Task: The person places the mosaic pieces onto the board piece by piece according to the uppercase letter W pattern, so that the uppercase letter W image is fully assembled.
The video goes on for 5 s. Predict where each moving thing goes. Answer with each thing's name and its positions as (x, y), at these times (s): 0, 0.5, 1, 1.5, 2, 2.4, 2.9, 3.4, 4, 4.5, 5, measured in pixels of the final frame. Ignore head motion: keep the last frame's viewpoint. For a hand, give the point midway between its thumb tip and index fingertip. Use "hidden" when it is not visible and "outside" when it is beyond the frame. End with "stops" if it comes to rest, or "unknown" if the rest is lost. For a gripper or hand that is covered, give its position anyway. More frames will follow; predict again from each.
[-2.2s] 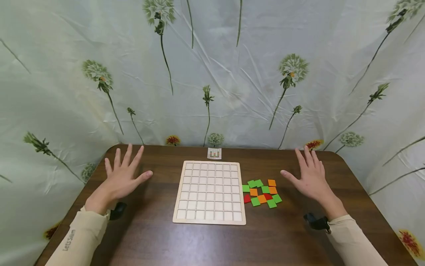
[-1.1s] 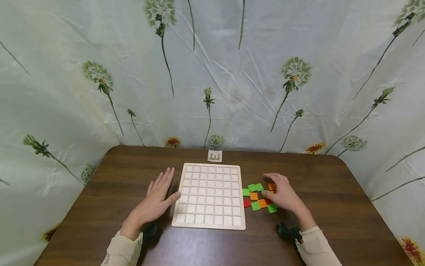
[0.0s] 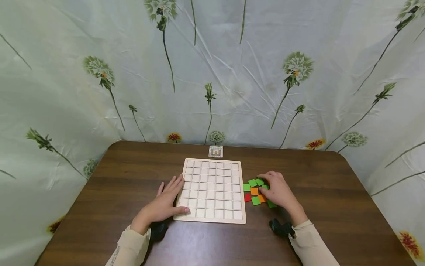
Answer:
green square tile: (260, 182) (260, 183) (258, 178) (251, 177) (240, 176) (234, 176) (229, 178) stops
right hand: (258, 183) (259, 184) (256, 180) (248, 179) (237, 178) (230, 177) (226, 179) (225, 180) (224, 180) (225, 179) (239, 178)

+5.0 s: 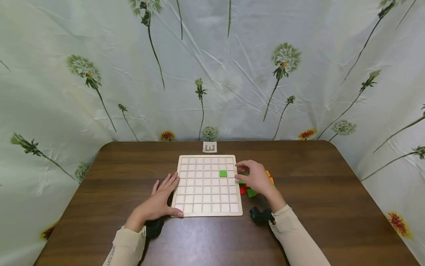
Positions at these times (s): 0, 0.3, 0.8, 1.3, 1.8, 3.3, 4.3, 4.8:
orange square tile: (268, 173) (268, 173) (268, 173) (268, 173) (265, 171) (250, 167) (231, 176) (225, 180)
right hand: (233, 172) (250, 171) (266, 168) (266, 172) (266, 171) (251, 170) (231, 178) (225, 181)

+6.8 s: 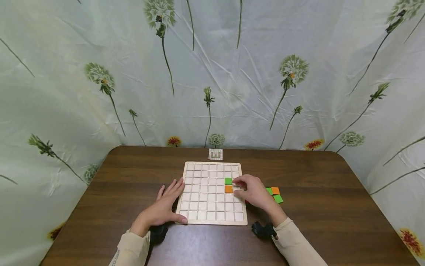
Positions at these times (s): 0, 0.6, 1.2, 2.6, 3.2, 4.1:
right hand: (232, 189) (251, 186) (259, 185) (254, 185) (254, 183) (246, 187)

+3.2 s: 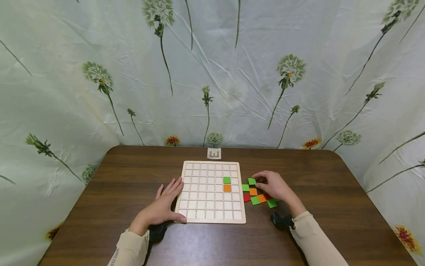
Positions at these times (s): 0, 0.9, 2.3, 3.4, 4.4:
green square tile: (252, 181) (244, 184) (230, 195) stops
right hand: (253, 182) (244, 186) (231, 197) stops

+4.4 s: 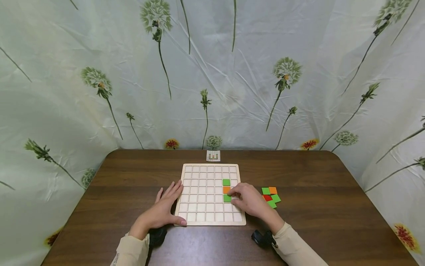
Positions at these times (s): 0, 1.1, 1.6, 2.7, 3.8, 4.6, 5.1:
right hand: (228, 200) (253, 198) (262, 200) (267, 201) (268, 205) (267, 209) (266, 208)

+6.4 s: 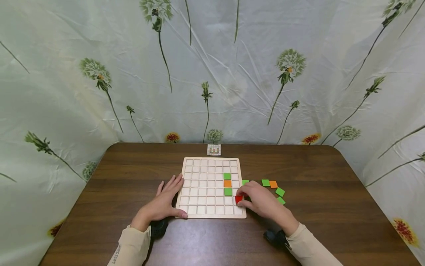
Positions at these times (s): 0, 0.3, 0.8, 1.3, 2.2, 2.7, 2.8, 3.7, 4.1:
red quarter-circle tile: (239, 199) (234, 200) (229, 200) stops
right hand: (237, 203) (231, 203) (227, 204) (227, 203) (239, 197) (251, 194) (253, 193) (265, 183) (264, 182)

